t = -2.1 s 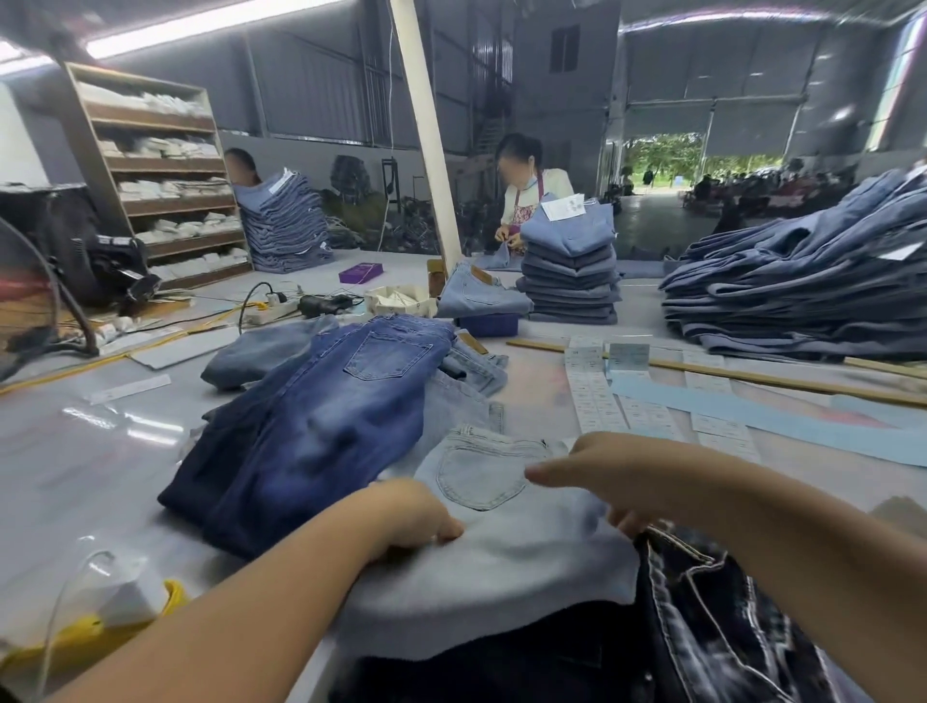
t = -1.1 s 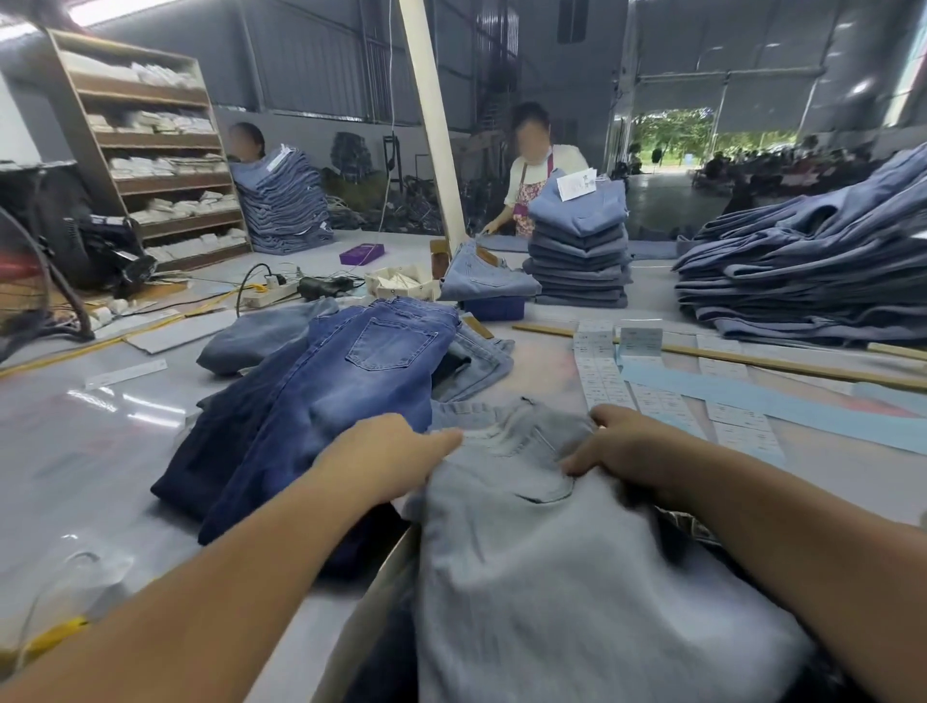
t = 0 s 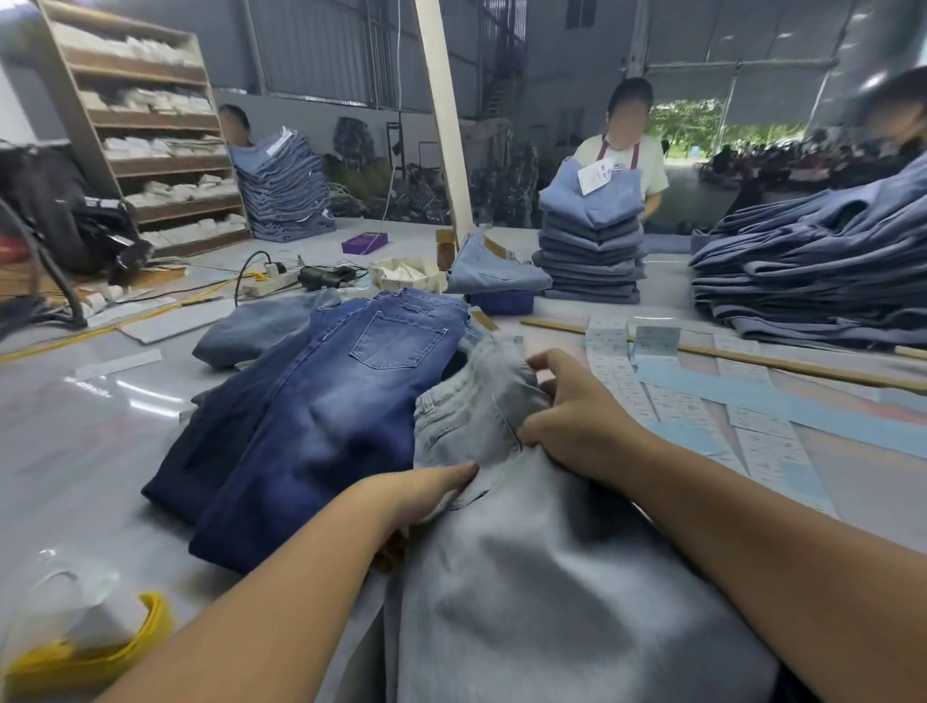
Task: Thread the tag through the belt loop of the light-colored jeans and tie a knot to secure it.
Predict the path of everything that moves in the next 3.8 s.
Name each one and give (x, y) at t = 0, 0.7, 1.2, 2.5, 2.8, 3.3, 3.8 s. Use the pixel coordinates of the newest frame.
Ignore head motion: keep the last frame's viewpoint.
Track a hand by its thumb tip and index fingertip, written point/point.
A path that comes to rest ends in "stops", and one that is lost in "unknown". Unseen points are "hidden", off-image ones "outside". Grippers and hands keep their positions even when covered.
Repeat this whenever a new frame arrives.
light-wash jeans: (543, 544) (482, 368) (379, 411) (381, 393) (377, 382) (339, 416) (348, 382)
left hand: (482, 465)/(437, 515) (417, 279)/(393, 250) (355, 368)/(346, 348) (364, 351)/(322, 323) (350, 334)/(329, 343) (310, 403)/(286, 397) (315, 307)/(300, 320)
right hand: (529, 426)/(517, 376) (527, 246)/(549, 140) (405, 365)/(399, 379) (423, 366)/(435, 358) (429, 342)/(444, 311) (420, 320)/(438, 331) (409, 267)/(426, 251)

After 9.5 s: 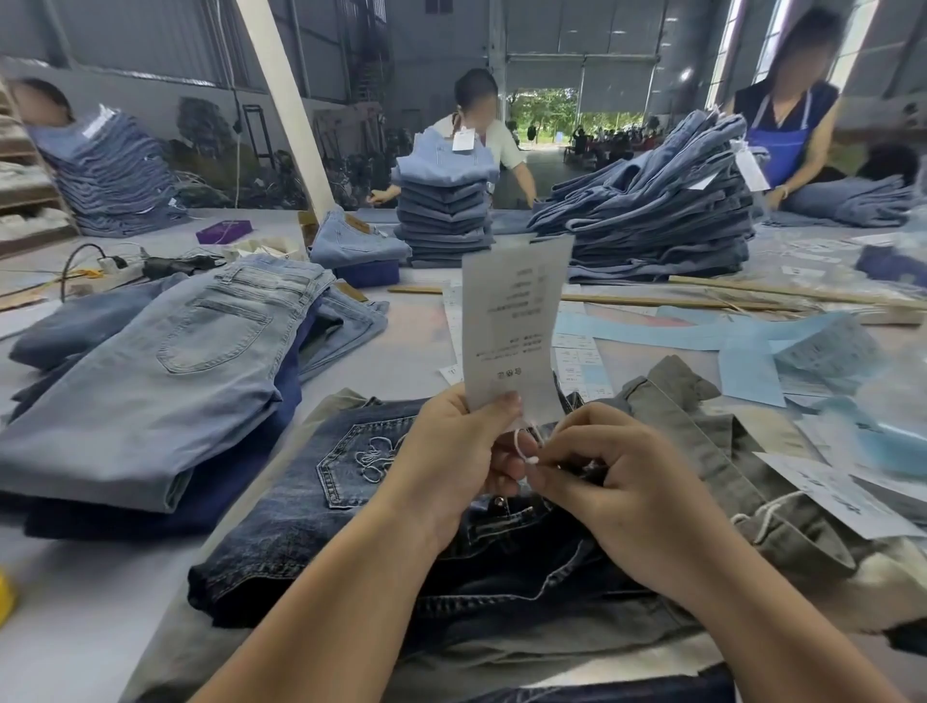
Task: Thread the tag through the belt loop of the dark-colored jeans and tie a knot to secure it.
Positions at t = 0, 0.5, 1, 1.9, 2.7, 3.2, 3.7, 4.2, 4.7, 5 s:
white paper hang tag marked 1103: (514, 330) (486, 392) (495, 423) (504, 469) (489, 449) (494, 450) (482, 443) (481, 429) (585, 435) (665, 409)
white tag string: (526, 446) (532, 446) (550, 453) (544, 453) (542, 477) (546, 467) (541, 461) (542, 488) (616, 369) (679, 361)
left hand: (516, 392)/(527, 396) (486, 398)/(436, 345) (550, 447)/(555, 454) (537, 437)/(541, 456) (546, 455)/(551, 476) (530, 450)/(534, 470) (521, 420)/(533, 435) (540, 405)/(542, 421) (584, 365)/(580, 380) (677, 319)/(667, 338)
right hand: (518, 477)/(525, 478) (540, 457)/(546, 473) (546, 446)/(551, 471) (537, 463)/(548, 491) (536, 467)/(534, 481) (561, 467)/(585, 499) (553, 488)/(539, 478) (551, 444)/(557, 431) (624, 345)/(621, 335) (695, 370)/(670, 350)

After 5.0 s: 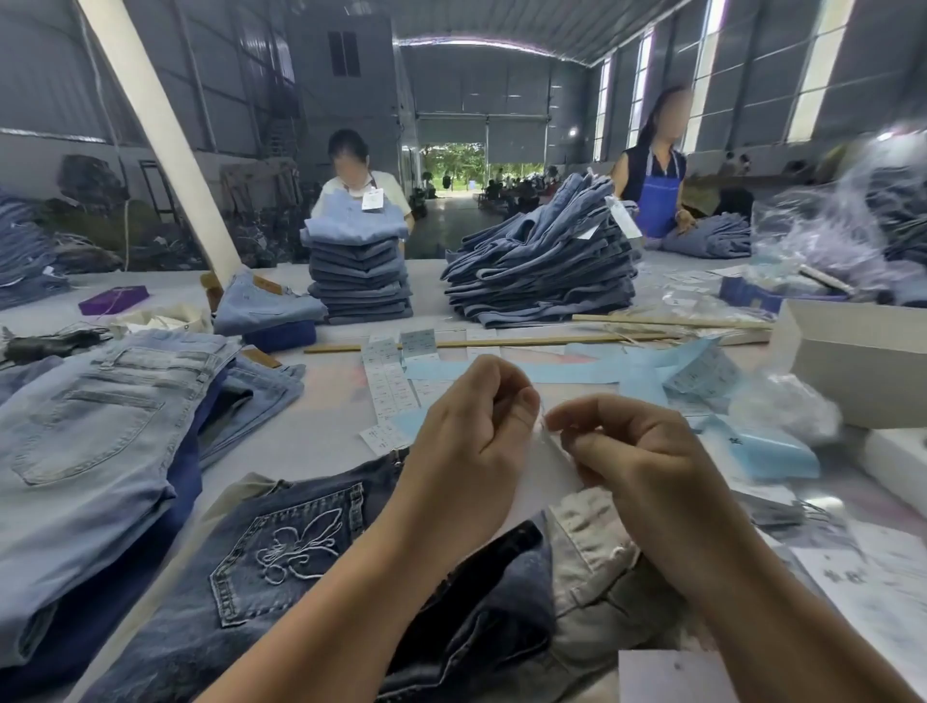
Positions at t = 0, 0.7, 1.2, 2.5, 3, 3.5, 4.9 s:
white paper hang tag marked 1103: (536, 478) (682, 481) (677, 475) (647, 403) (580, 472) (643, 451) (904, 629)
white tag string: (547, 428) (722, 418) (867, 430) hidden hidden hidden hidden
left hand: (536, 394)/(532, 410) (712, 388)/(703, 422) (686, 404)/(692, 399) (648, 376)/(663, 379) (572, 386)/(601, 396) (635, 413)/(638, 425) (820, 590)/(796, 562)
right hand: (564, 432)/(536, 421) (726, 421)/(690, 429) (826, 423)/(806, 404) (643, 392)/(648, 364) (596, 369)/(632, 413) (628, 416)/(615, 428) (916, 592)/outside

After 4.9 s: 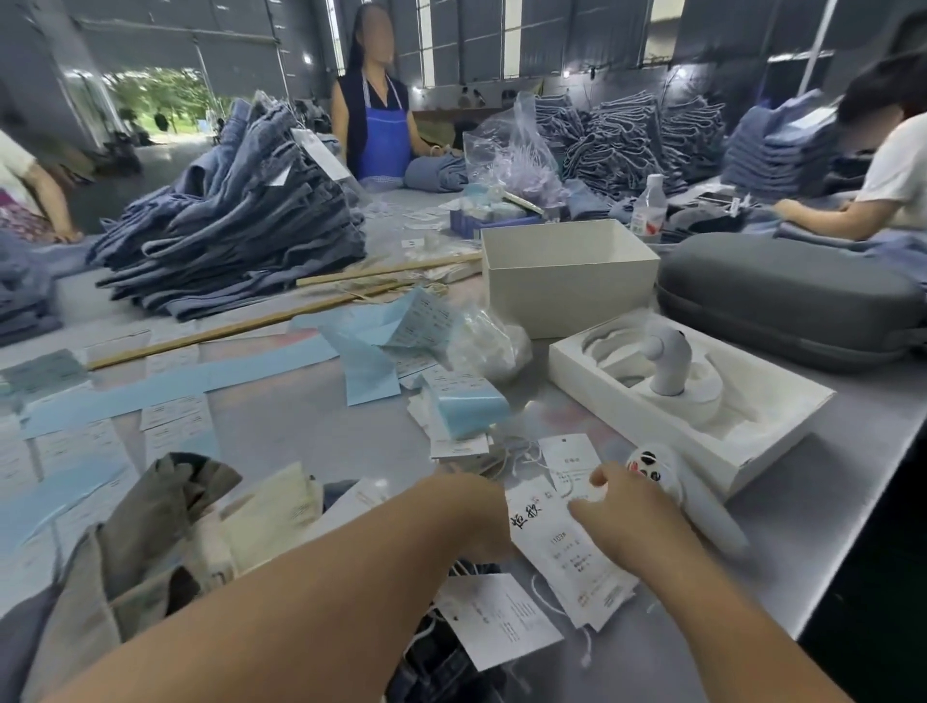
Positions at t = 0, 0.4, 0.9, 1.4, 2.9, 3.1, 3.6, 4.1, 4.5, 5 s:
dark jeans with embroidered pockets: (22, 638) (22, 638) (22, 638) (22, 638) (22, 638) (22, 638) (22, 638) (22, 638) outside outside
white tag string: hidden (544, 438) (519, 452) hidden (465, 521) stops
white paper hang tag: (348, 507) (348, 507) (348, 507) (348, 507) hidden (115, 592) (174, 526) (132, 554) (130, 571) (80, 606)
left hand: (506, 543)/(493, 513) (487, 526)/(482, 518) (478, 507)/(478, 511) (357, 435)/(355, 428) outside outside outside outside outside outside
right hand: (577, 503)/(588, 480) (531, 392)/(528, 403) (538, 427)/(544, 453) (366, 435)/(347, 439) outside outside outside outside outside outside

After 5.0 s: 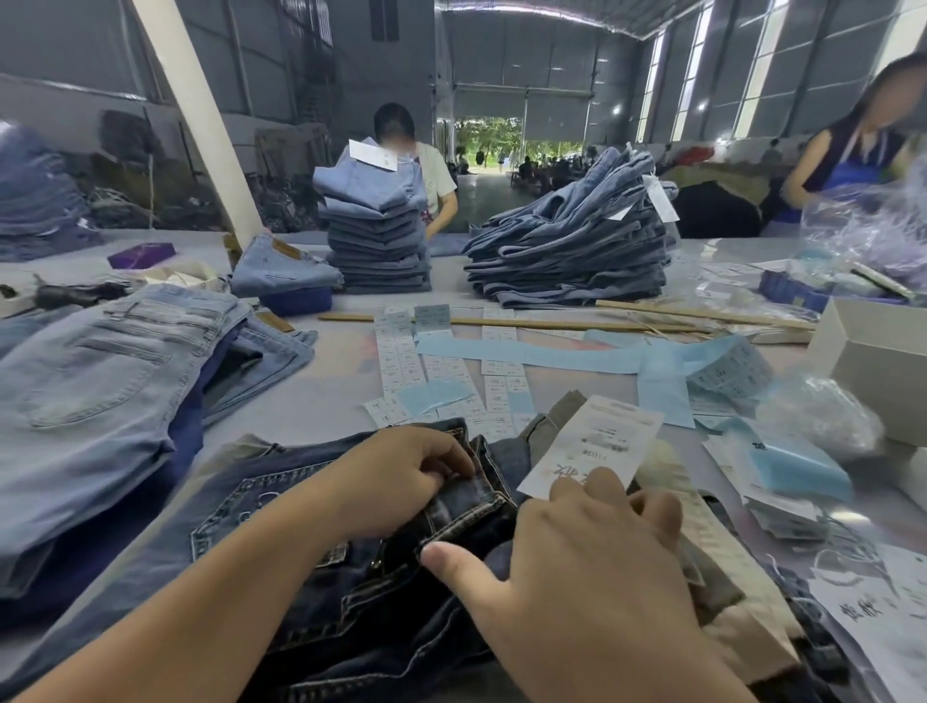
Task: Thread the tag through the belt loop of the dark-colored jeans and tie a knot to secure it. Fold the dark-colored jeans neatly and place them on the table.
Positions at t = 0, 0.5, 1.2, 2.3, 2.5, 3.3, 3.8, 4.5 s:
dark jeans with embroidered pockets: (326, 558) (290, 530) (188, 517) (96, 428) (57, 423) (64, 390) (81, 405) (72, 389)
left hand: (437, 474)/(479, 486) (427, 512)/(445, 500) (256, 468)/(268, 338) (73, 345)/(23, 300) (45, 344)/outside (40, 331)/outside (36, 347)/(1, 333) (92, 379)/(61, 350)
right hand: (414, 535)/(518, 551) (379, 482)/(444, 473) (288, 444)/(297, 422) (113, 306)/(159, 302) (125, 330)/(105, 291) (127, 301)/(151, 292) (117, 364)/(160, 342) (108, 368)/(157, 328)

